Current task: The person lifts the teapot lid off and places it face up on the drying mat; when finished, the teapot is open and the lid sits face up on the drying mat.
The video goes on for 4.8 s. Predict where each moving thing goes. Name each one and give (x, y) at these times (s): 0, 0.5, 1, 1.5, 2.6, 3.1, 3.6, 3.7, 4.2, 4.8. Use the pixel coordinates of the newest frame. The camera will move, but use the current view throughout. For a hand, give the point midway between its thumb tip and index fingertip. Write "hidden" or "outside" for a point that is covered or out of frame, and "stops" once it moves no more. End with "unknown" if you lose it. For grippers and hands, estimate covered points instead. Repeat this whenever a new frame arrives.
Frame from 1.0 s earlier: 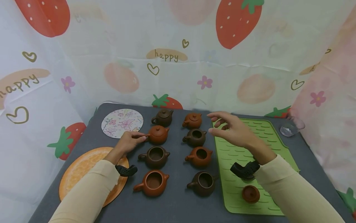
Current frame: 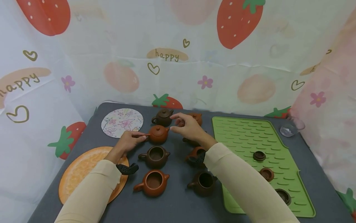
red-brown clay teapot lid: (158, 130) (158, 130) (156, 130) (155, 130) (158, 127) (159, 126) (159, 125) (160, 125) (167, 127) (183, 131)
right hand: (169, 123) (160, 124) (157, 126) (156, 128) (160, 121) (158, 121) (160, 124) (160, 124) (165, 125) (179, 131)

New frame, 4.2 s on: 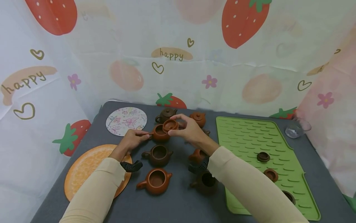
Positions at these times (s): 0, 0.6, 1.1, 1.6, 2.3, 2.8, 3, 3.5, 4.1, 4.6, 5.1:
red-brown clay teapot lid: (170, 126) (186, 130) (204, 134) (220, 135) (240, 139) (246, 143) (247, 145) (248, 150) (247, 155) stops
right hand: (168, 124) (183, 130) (199, 133) (214, 135) (233, 138) (238, 141) (239, 143) (240, 148) (239, 152) (239, 152) (240, 149)

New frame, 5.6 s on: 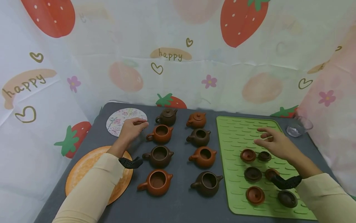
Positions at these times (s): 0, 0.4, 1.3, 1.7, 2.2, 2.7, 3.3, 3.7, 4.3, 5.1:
left hand: (149, 122) (159, 111) (186, 115) (189, 118) (189, 120) stops
right hand: (247, 133) (243, 122) (215, 110) (204, 110) (198, 113) (195, 114) (194, 115) (196, 115) (197, 109) (197, 113)

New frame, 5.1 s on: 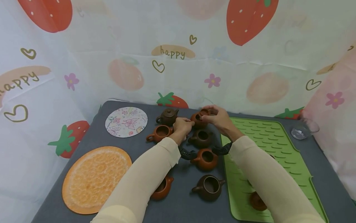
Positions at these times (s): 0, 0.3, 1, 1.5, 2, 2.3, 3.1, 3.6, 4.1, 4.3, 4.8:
small red-brown clay teapot lid: (205, 113) (212, 112) (231, 116) (245, 123) (257, 134) (261, 137) (270, 145) stops
left hand: (191, 121) (191, 121) (191, 120) (191, 121) (191, 121) (191, 121) (191, 121) (191, 121) (191, 116) (192, 113) (183, 105)
right hand: (199, 113) (205, 113) (224, 117) (237, 124) (246, 133) (251, 136) (262, 144) (261, 141) (260, 132) (258, 129) (255, 123)

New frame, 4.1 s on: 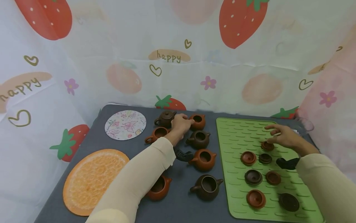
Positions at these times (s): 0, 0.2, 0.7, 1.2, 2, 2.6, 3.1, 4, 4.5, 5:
left hand: (188, 117) (189, 115) (180, 107) (168, 108) (160, 118) stops
right hand: (256, 132) (254, 129) (251, 123) (244, 121) (229, 114) (204, 106) (183, 106) (168, 113) (164, 113) (164, 113)

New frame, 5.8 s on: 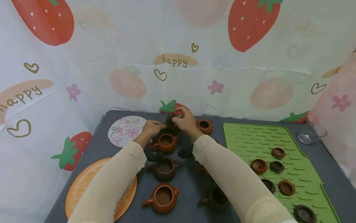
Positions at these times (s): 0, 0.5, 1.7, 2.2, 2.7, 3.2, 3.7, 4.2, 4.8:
dark brown clay teapot lid: (172, 118) (173, 119) (186, 117) (204, 117) (223, 119) (240, 122) (249, 131) (250, 141) (251, 146)
right hand: (171, 115) (171, 113) (182, 117) (200, 118) (217, 120) (233, 121) (241, 129) (242, 138) (243, 144)

